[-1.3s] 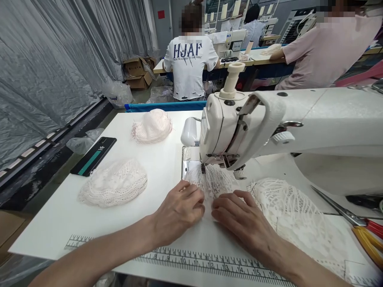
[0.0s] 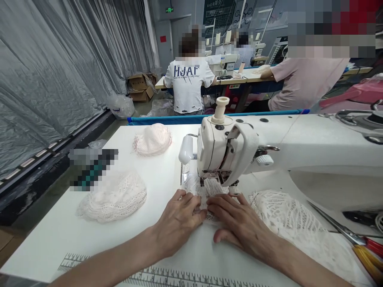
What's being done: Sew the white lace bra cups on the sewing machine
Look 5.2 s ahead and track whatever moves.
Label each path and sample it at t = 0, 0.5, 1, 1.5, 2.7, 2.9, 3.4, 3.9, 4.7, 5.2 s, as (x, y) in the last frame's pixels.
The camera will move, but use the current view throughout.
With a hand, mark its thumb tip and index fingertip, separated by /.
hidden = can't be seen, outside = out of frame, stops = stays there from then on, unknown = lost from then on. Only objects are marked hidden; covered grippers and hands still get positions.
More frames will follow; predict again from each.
white lace bra cup with mesh lining: (208, 194) (202, 181) (201, 179) (199, 178) (174, 243) (167, 240) (173, 230) (178, 227) stops
left hand: (200, 214)/(207, 211) (200, 200)/(204, 191) (197, 201)/(203, 201) (196, 199)/(199, 196) (179, 214)/(200, 211) (195, 208)/(209, 195) (189, 192)/(191, 190) (192, 191)/(196, 188) stops
right hand: (212, 239)/(208, 210) (212, 210)/(204, 183) (213, 222)/(207, 201) (213, 212)/(209, 199) (219, 224)/(205, 224) (222, 223)/(208, 222) (214, 214)/(205, 214) (216, 211)/(210, 210) (218, 209)/(209, 207) (216, 210)/(204, 205)

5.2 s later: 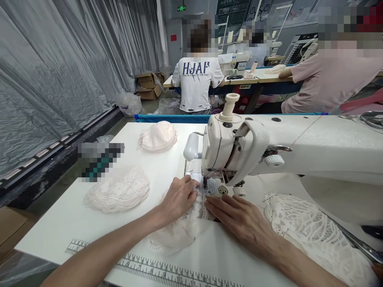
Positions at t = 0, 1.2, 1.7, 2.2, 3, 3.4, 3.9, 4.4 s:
white lace bra cup with mesh lining: (181, 223) (180, 176) (179, 175) (179, 175) (178, 167) (180, 171) (171, 230) outside
left hand: (194, 188)/(200, 186) (193, 183)/(201, 190) (202, 199)/(211, 198) (204, 202)/(210, 201) (196, 192)/(207, 189) (162, 176)/(168, 179) (167, 263)/(166, 254) outside
right hand: (218, 211)/(207, 205) (212, 206)/(206, 199) (215, 212)/(210, 207) (217, 213)/(210, 211) (217, 210)/(209, 205) (210, 227)/(203, 224) (180, 245)/(183, 250) unknown

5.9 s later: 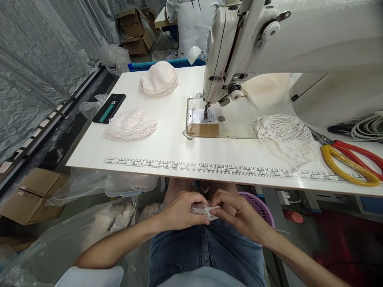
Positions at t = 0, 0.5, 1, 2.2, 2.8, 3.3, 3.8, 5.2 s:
white lace bra cup with mesh lining: (204, 212) (205, 209) (201, 206) (199, 205) (205, 205) (208, 211) (208, 204) (217, 115)
left hand: (212, 223)/(210, 212) (215, 216)/(211, 211) (201, 200)/(193, 202) (198, 199)/(188, 200) (200, 201)/(193, 204) (207, 206)/(206, 209) (208, 203)/(205, 202) (207, 97)/(204, 100)
right hand: (212, 208)/(213, 210) (211, 206)/(214, 208) (214, 212)/(214, 216) (210, 211)/(210, 217) (213, 214)/(218, 217) (207, 207)/(212, 212) (209, 199)/(215, 208) (242, 115)/(241, 127)

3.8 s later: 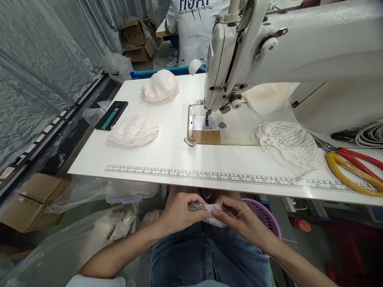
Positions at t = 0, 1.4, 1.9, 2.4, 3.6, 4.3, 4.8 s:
white lace bra cup with mesh lining: (211, 214) (218, 125) (214, 147) (221, 147) (223, 131) (221, 126) (221, 125)
left hand: (211, 213)/(208, 212) (208, 108)/(205, 110) (198, 137)/(199, 143) (200, 132)/(206, 133) (201, 124)/(204, 126) (205, 132)/(208, 137) (205, 132)/(209, 135)
right hand: (212, 209)/(218, 218) (244, 126)/(242, 136) (209, 153)/(214, 156) (220, 137)/(215, 140) (225, 123)/(217, 124) (220, 142)/(213, 144) (218, 142)/(215, 142)

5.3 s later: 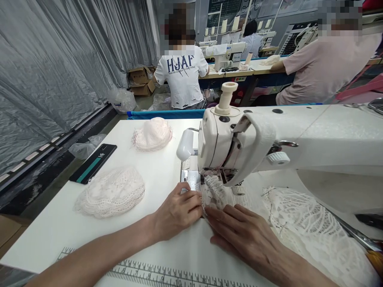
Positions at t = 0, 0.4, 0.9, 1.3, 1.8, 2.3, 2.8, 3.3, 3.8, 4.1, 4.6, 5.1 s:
white lace bra cup with mesh lining: (217, 195) (218, 194) (215, 186) (214, 186) (217, 193) (213, 189) (214, 186) (213, 182) outside outside outside outside
left hand: (199, 205)/(203, 209) (198, 205)/(206, 208) (198, 196)/(209, 191) (195, 189)/(206, 187) (190, 189)/(205, 189) (193, 190)/(204, 189) (185, 188)/(201, 182) (184, 186)/(199, 175) outside outside outside outside
right hand: (214, 231)/(207, 219) (213, 236)/(209, 222) (212, 218)/(210, 192) (215, 225)/(210, 194) (219, 232)/(225, 222) (218, 241)/(218, 218) (215, 235)/(211, 207) (218, 195)/(215, 190) outside outside outside outside

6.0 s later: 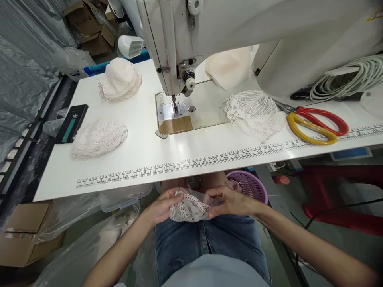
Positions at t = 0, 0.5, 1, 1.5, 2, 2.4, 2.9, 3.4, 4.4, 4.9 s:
white lace bra cup with mesh lining: (191, 206) (200, 207) (198, 211) (193, 212) (201, 209) (198, 211) (195, 211) (195, 214) (196, 212) (197, 209)
left hand: (184, 196)/(188, 196) (204, 222)/(200, 205) (189, 208)/(191, 208) (190, 204)/(195, 208) (197, 210)/(196, 207) (199, 213)/(198, 208) (197, 213)/(197, 211) (199, 217)/(198, 214) (199, 212)/(197, 211) (195, 208)/(194, 210)
right hand: (209, 217)/(205, 210) (205, 212)/(207, 212) (217, 221)/(212, 218) (209, 221)/(210, 219) (206, 215)/(211, 216) (198, 209)/(203, 212) (199, 210)/(195, 199) (197, 211)/(200, 209) (196, 207)/(197, 203) (196, 213)/(199, 214)

